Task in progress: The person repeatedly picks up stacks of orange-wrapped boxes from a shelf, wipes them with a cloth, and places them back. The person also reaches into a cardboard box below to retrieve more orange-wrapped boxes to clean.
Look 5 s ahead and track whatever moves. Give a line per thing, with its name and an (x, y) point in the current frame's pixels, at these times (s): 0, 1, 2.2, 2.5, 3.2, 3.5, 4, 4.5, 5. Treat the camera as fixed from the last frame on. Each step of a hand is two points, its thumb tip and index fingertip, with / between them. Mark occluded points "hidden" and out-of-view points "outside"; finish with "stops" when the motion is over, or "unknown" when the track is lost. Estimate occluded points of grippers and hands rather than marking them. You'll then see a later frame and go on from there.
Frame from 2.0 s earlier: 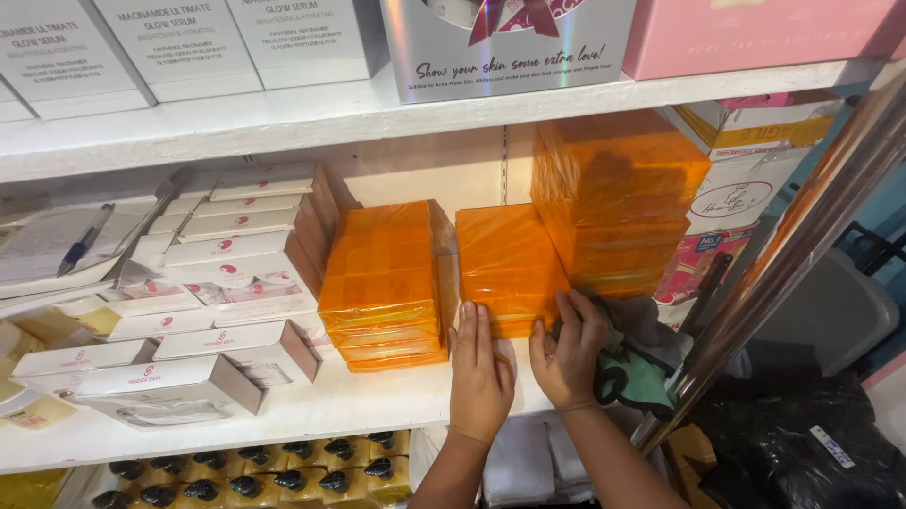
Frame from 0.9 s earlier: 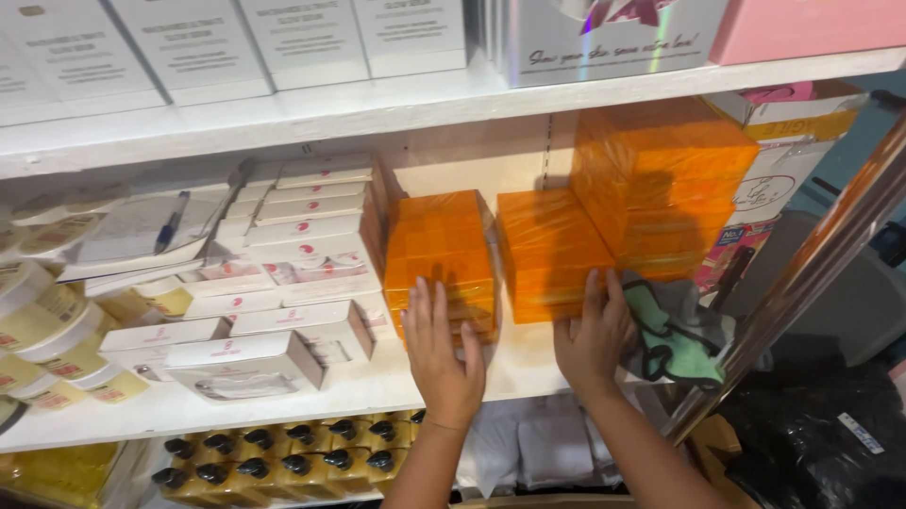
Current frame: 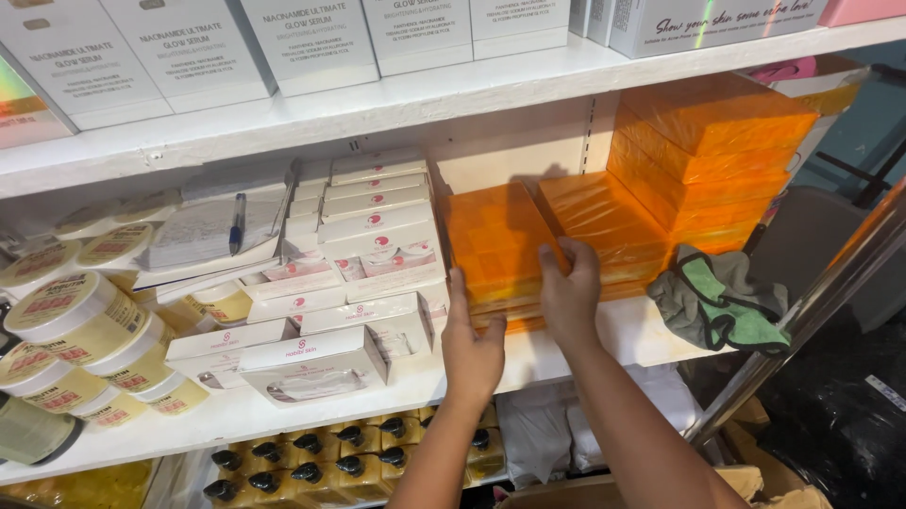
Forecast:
gray and green cloth: (719, 301) (719, 301) (726, 272) (722, 358) (797, 311) (831, 291) (731, 302) (783, 273) (771, 313)
orange-wrapped pack: (498, 245) (601, 328) (655, 380) (637, 324) (688, 356) (673, 351) (665, 363) (687, 387) (630, 320)
left hand: (497, 315)/(449, 269) (577, 327)/(594, 316) (645, 352)/(653, 355) (669, 340)/(644, 355) (682, 326)/(607, 304) (649, 334)/(649, 355) (650, 341)/(654, 354) (677, 348)/(667, 368) (612, 319)/(619, 339)
right hand: (547, 247)/(558, 242) (692, 311)/(670, 309) (702, 292)/(716, 262) (698, 376)/(702, 342) (802, 339)/(733, 319) (775, 311)/(782, 293) (709, 331)/(740, 266) (681, 317)/(735, 229) (739, 338)/(774, 295)

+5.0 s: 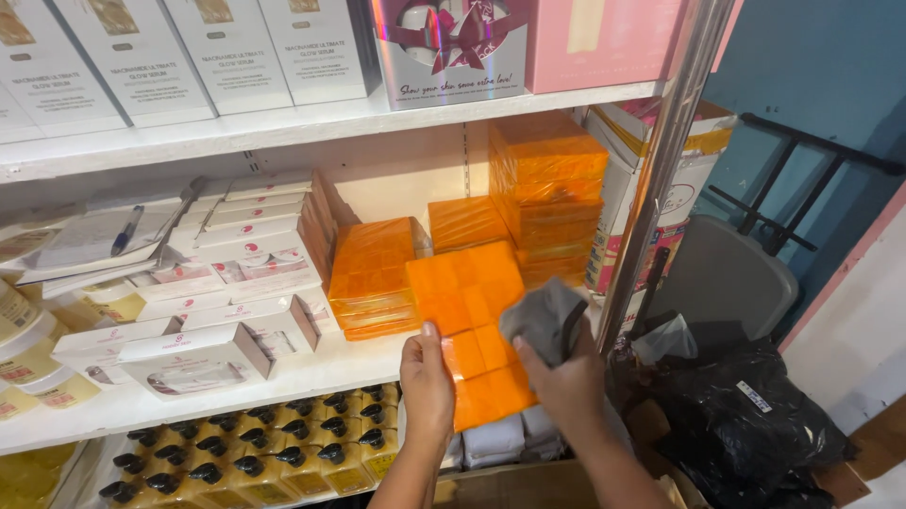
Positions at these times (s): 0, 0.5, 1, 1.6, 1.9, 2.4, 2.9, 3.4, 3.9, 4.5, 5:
gray and green cloth: (545, 321) (519, 362) (575, 303) (597, 323) stops
orange-wrapped pack: (474, 332) (439, 308) (447, 317) (487, 273) (491, 254) (488, 242) (486, 241) (485, 230) (483, 227) stops
orange-wrapped pack: (371, 262) (371, 262) (371, 262) (371, 262) (371, 262) (371, 262) (371, 262) (371, 262) (371, 262) (362, 270) (373, 302)
left hand: (427, 328)/(443, 347) (393, 315)/(425, 315) (390, 310)/(420, 317) (449, 254)/(454, 254) (496, 282)/(446, 252) (491, 276)/(453, 240) (482, 292)/(436, 251) (481, 310)/(459, 255) (471, 311)/(458, 253) (355, 315)/(333, 303) (341, 338)/(340, 339)
right hand: (518, 343)/(554, 306) (507, 391)/(518, 358) (558, 317)/(584, 279) (542, 290)/(526, 289) (539, 273)/(529, 273) (527, 280)/(554, 264) (509, 289)/(544, 253) (514, 305)/(516, 251) (512, 300)/(514, 250) (417, 299)/(423, 288) (435, 292)/(431, 293)

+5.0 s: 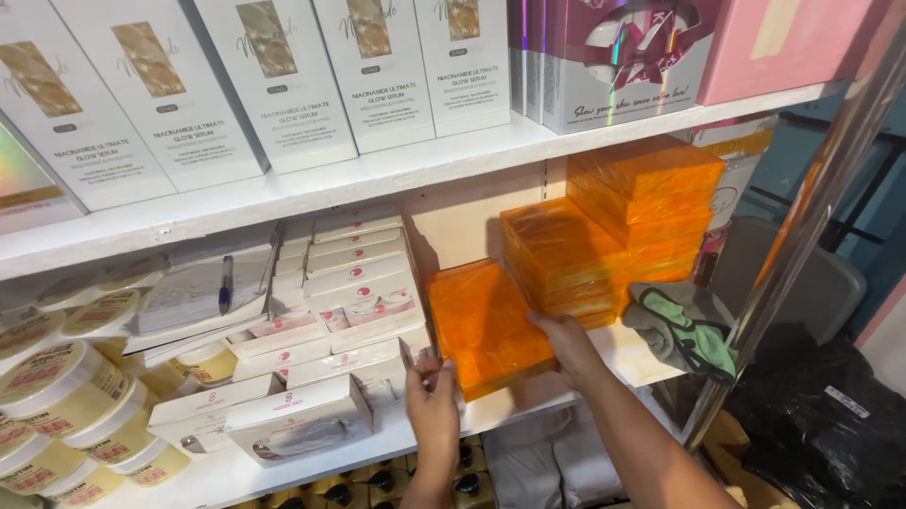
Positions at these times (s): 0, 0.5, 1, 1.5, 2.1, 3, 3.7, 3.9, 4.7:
gray and green cloth: (682, 329) (682, 329) (648, 320) (672, 339) (682, 268) (723, 317) (652, 279) (654, 326) (629, 319)
orange-wrapped pack: (488, 325) (540, 376) (647, 361) (659, 347) (722, 365) (739, 321) (698, 355) (627, 336) (599, 326)
left hand: (447, 365)/(441, 366) (489, 372)/(508, 364) (559, 362)/(571, 355) (566, 349)/(587, 346) (629, 360)/(634, 361) (732, 347)/(652, 308) (592, 346)/(627, 323) (544, 339)/(573, 309) (514, 336)/(541, 307)
right hand: (535, 311)/(524, 311) (577, 372)/(562, 362) (633, 340)/(659, 298) (683, 350)/(698, 320) (697, 274)/(698, 255) (748, 326)/(686, 317) (672, 295)/(664, 277) (671, 346)/(683, 317) (638, 341)/(672, 299)

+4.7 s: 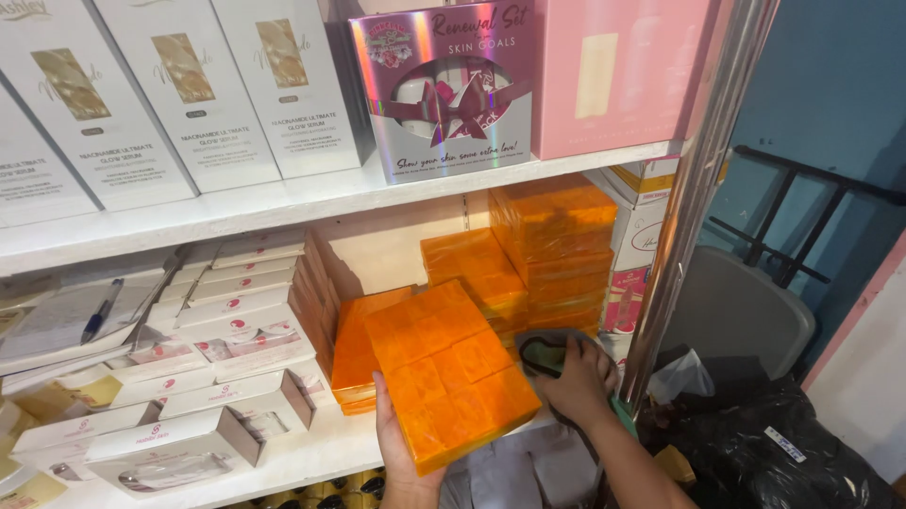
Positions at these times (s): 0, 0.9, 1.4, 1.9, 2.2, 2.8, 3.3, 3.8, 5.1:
gray and green cloth: (555, 353) (586, 374) stops
orange-wrapped pack: (450, 373) (487, 301) (481, 275) (479, 267) (475, 255) (471, 256) stops
orange-wrapped pack: (361, 336) (361, 336) (361, 336) (361, 336) (361, 336) (361, 336) (361, 342) (357, 348) (382, 368)
left hand: (375, 377)/(412, 347) (427, 298)/(431, 315) (498, 360)/(482, 302) (488, 364)/(461, 310) (488, 359)/(458, 294) (478, 366)/(453, 300) (388, 398)/(348, 358) (368, 403)/(322, 375) (352, 420)/(348, 393)
right hand: (542, 381)/(579, 338) (545, 316)/(536, 328) (545, 302)/(540, 304) (505, 348)/(521, 292) (507, 332)/(512, 278) (503, 335)/(508, 281) (412, 397)/(425, 337) (391, 404)/(426, 342) (443, 383)/(445, 361)

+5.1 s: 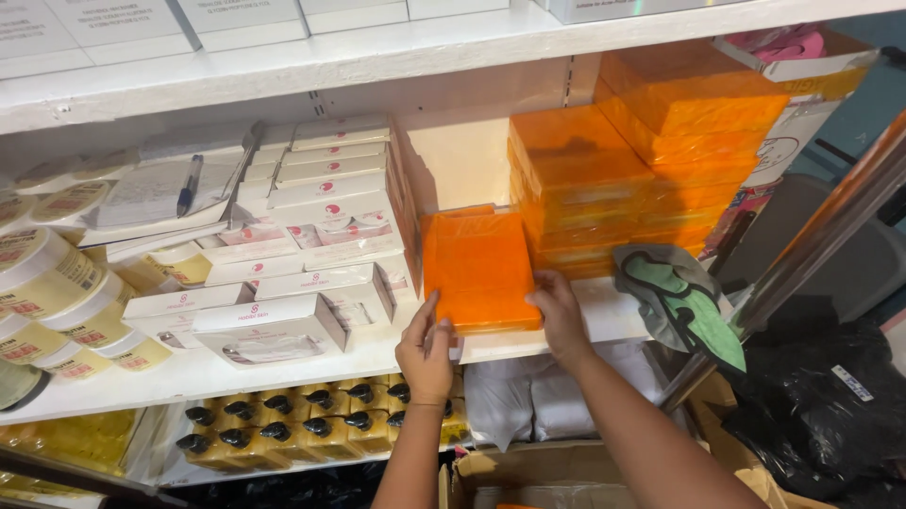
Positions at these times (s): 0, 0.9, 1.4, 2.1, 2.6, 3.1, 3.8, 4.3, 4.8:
gray and green cloth: (677, 301) (677, 301) (679, 269) (720, 230) (730, 301) (760, 296) (810, 288) (723, 187) (680, 328)
orange-wrapped pack: (480, 271) (574, 305) (587, 314) (641, 338) (679, 281) (699, 327) (644, 309) (684, 333) (574, 267)
left hand: (443, 321)/(437, 295) (514, 299)/(542, 289) (525, 299)/(549, 307) (589, 314)/(596, 335) (698, 327)/(647, 292) (682, 321)/(632, 266) (581, 296)/(592, 323) (627, 311)/(629, 335) (528, 284)/(559, 268)
right hand: (531, 293)/(531, 272) (663, 288)/(628, 289) (669, 293)/(683, 263) (690, 250)/(708, 221) (703, 331)/(689, 286) (776, 314)/(709, 284) (780, 336)/(775, 302) (705, 196)/(723, 189) (649, 380)/(707, 325)

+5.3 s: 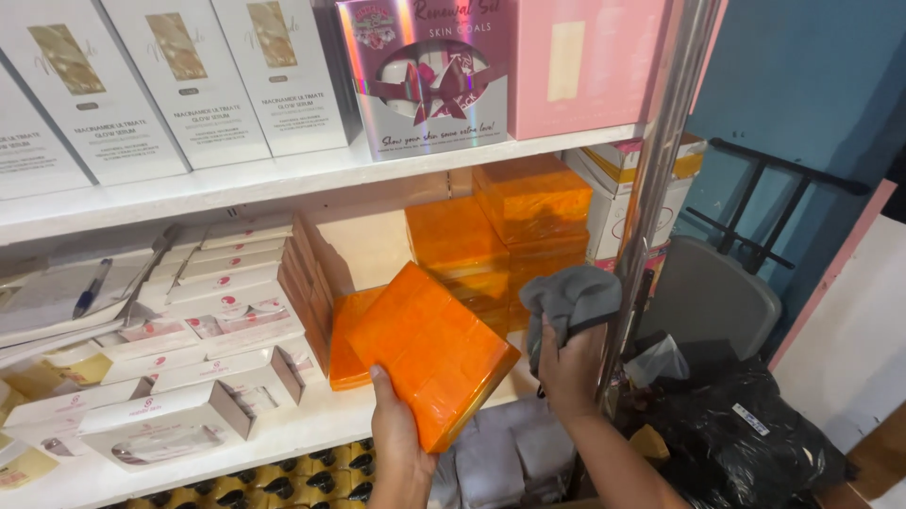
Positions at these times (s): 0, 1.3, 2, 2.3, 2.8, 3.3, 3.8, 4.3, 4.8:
gray and green cloth: (571, 301) (565, 341) stops
orange-wrapped pack: (430, 353) (465, 244) (462, 233) (461, 226) (460, 216) (452, 219) stops
orange-wrapped pack: (351, 336) (351, 336) (351, 336) (351, 336) (351, 336) (369, 318) (361, 323) (378, 366) (384, 398)
left hand: (374, 368)/(407, 348) (465, 329)/(445, 270) (459, 334)/(443, 267) (466, 318)/(441, 256) (464, 313)/(441, 248) (398, 350)/(363, 313) (354, 363)/(327, 351) (331, 383)/(330, 380) (374, 421)/(338, 407)
right hand: (547, 319)/(568, 300) (514, 248)/(501, 259) (492, 317)/(494, 264) (480, 310)/(492, 254) (484, 300)/(486, 244) (456, 329)/(468, 269) (393, 366)/(415, 321) (434, 353)/(435, 348) (416, 397)/(421, 380)

